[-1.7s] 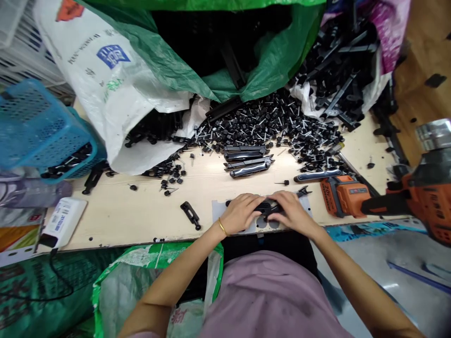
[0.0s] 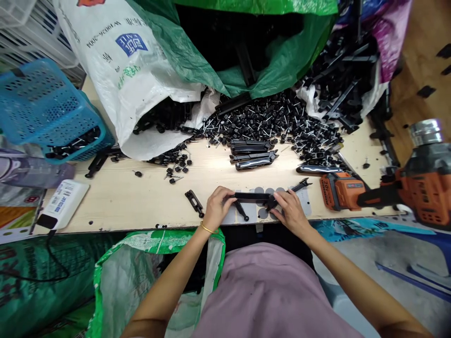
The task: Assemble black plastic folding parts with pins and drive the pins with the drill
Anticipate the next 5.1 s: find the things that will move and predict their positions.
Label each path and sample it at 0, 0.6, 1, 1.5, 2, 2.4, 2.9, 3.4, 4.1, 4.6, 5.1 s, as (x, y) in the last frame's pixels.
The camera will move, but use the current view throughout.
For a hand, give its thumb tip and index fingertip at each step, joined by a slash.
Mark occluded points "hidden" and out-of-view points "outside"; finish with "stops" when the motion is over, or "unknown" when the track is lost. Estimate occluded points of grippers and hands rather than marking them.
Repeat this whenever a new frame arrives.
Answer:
black folding arm assembly with forked end: (259, 198) (261, 198) (262, 199) (281, 205) (275, 215) (275, 221) (279, 233) (282, 249) (277, 247) (268, 233) (276, 229)
left hand: (235, 196)/(234, 193) (240, 204)/(236, 194) (250, 205)/(248, 193) (273, 217)/(270, 202) (258, 215)/(269, 207) (263, 223)/(273, 210) (272, 255)/(275, 232) (273, 277)/(274, 244) (266, 259)/(268, 240) (258, 237)/(265, 223) (275, 241)/(269, 221)
right hand: (275, 209)/(273, 194) (272, 206)/(275, 194) (271, 206)/(272, 193) (292, 190)/(279, 193) (278, 199)/(271, 203) (276, 198)/(275, 212) (274, 212)/(273, 228) (275, 230)/(276, 245) (275, 227)/(271, 239) (261, 213)/(263, 228) (281, 210)/(280, 223)

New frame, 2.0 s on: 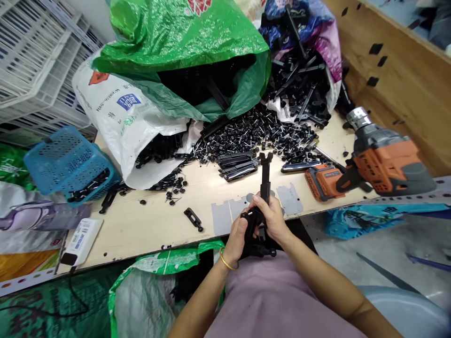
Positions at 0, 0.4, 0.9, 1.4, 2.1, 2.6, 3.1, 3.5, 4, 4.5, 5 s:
black folding arm assembly with forked end: (258, 215) (259, 220) (262, 230) (264, 243) (260, 243) (254, 233) (259, 227) (259, 239) (259, 233) (251, 205) (252, 278)
left hand: (241, 217)/(256, 210) (246, 224)/(259, 212) (253, 250)/(263, 232) (255, 269)/(262, 242) (251, 255)/(257, 240) (245, 237)/(254, 226) (261, 239)/(256, 222) (267, 259)/(258, 228) (255, 238)/(256, 224) (250, 215)/(242, 191) (245, 287)/(250, 256)
right hand: (255, 200)/(253, 205) (254, 199)/(258, 213) (254, 212)/(257, 227) (254, 227)/(259, 241) (254, 224)/(254, 237) (243, 215)/(249, 228) (257, 208)/(261, 221) (260, 218)/(260, 233) (251, 206)/(256, 221) (260, 195)/(259, 197) (267, 281)/(280, 265)

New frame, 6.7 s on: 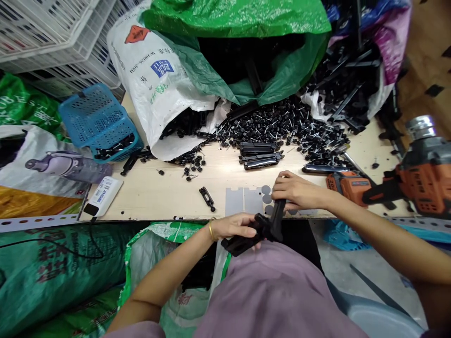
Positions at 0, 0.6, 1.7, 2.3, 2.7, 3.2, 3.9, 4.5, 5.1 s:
black folding arm assembly with forked end: (264, 227) (273, 211) (258, 200) (258, 198) (260, 193) (262, 193) (264, 196) (263, 195) (275, 215)
left hand: (260, 235)/(271, 229) (274, 222)/(273, 209) (268, 209)/(259, 198) (266, 208)/(258, 198) (260, 204)/(256, 192) (261, 205)/(257, 194) (264, 206)/(257, 200) (264, 205)/(259, 194) (283, 226)/(278, 216)
right hand: (278, 204)/(277, 201) (271, 186)/(269, 195) (270, 197)/(276, 199) (267, 202)/(273, 208) (265, 198)/(269, 207) (266, 200)/(271, 207) (267, 198)/(269, 210) (268, 204)/(270, 204) (266, 183)/(272, 189)

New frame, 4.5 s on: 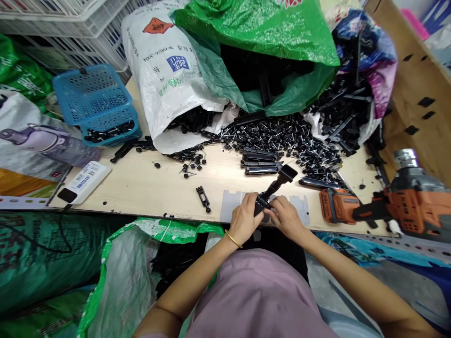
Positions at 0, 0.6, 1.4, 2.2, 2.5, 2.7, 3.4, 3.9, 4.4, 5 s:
black folding arm assembly with forked end: (264, 201) (276, 222) (269, 230) (276, 215) (263, 205) (262, 203) (267, 238) (264, 230) (267, 191) (257, 177)
left hand: (263, 211)/(260, 199) (283, 233)/(278, 223) (278, 246)/(275, 229) (278, 232)/(267, 214) (260, 216)/(257, 205) (257, 216)/(257, 207) (267, 256)/(261, 235) (261, 235)/(258, 210) (272, 200)/(272, 181) (272, 188)/(277, 174)
right hand: (267, 211)/(269, 211) (272, 188)/(276, 196) (266, 204)/(269, 205) (291, 203)/(285, 202) (273, 210)/(279, 210) (265, 215)/(269, 222) (283, 252)/(289, 245) (277, 232)/(271, 240) (290, 174)/(282, 173) (253, 115)/(250, 114)

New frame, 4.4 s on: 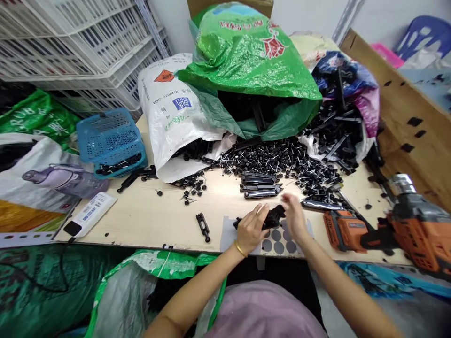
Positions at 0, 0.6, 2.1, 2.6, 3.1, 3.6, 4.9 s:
black folding arm assembly with forked end: (268, 218) (258, 200) (262, 202) stops
black hinged arm with ball end: hidden hidden (290, 236) (276, 227) stops
left hand: (273, 227)/(272, 208) (274, 212)/(278, 197) (264, 234)/(267, 220) (269, 229)/(270, 219) (269, 229)/(269, 217) (270, 227)/(268, 217) (267, 226)/(266, 214)
right hand: (290, 199)/(282, 197) (251, 141)/(248, 139) (293, 226)/(303, 228) (279, 233)/(276, 221) (278, 233)/(274, 220) (278, 233)/(274, 220) (278, 233)/(271, 215)

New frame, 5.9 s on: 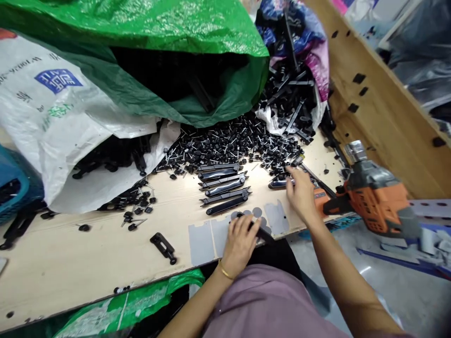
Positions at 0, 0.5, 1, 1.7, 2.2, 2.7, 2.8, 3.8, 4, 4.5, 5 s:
black hinged arm with ball end: (261, 232) (254, 227) (252, 225) (244, 239) (248, 254) (249, 256) (250, 257) (249, 248) (234, 230) stops
black forked plastic arm: hidden hidden hidden (267, 212) (265, 213) (261, 215) (265, 218) (274, 225) (265, 225) (266, 219) (263, 225)
left hand: (252, 232)/(258, 218) (248, 231)/(249, 225) (246, 228)/(247, 225) (255, 247)/(250, 234) (252, 262)/(248, 244) (251, 266)/(248, 247) (252, 268)/(249, 249) (245, 256)/(247, 246) (235, 236)/(237, 226) (241, 236)/(241, 222) (241, 238)/(242, 222)
right hand: (286, 181)/(282, 170) (286, 152)/(285, 148) (287, 124)/(288, 120) (261, 205)/(255, 214) (258, 217)/(258, 231) (257, 219)/(257, 234) (260, 220)/(259, 235) (267, 224)/(262, 234) (264, 241)/(265, 245) (250, 234)/(243, 221) (258, 195)/(254, 189)

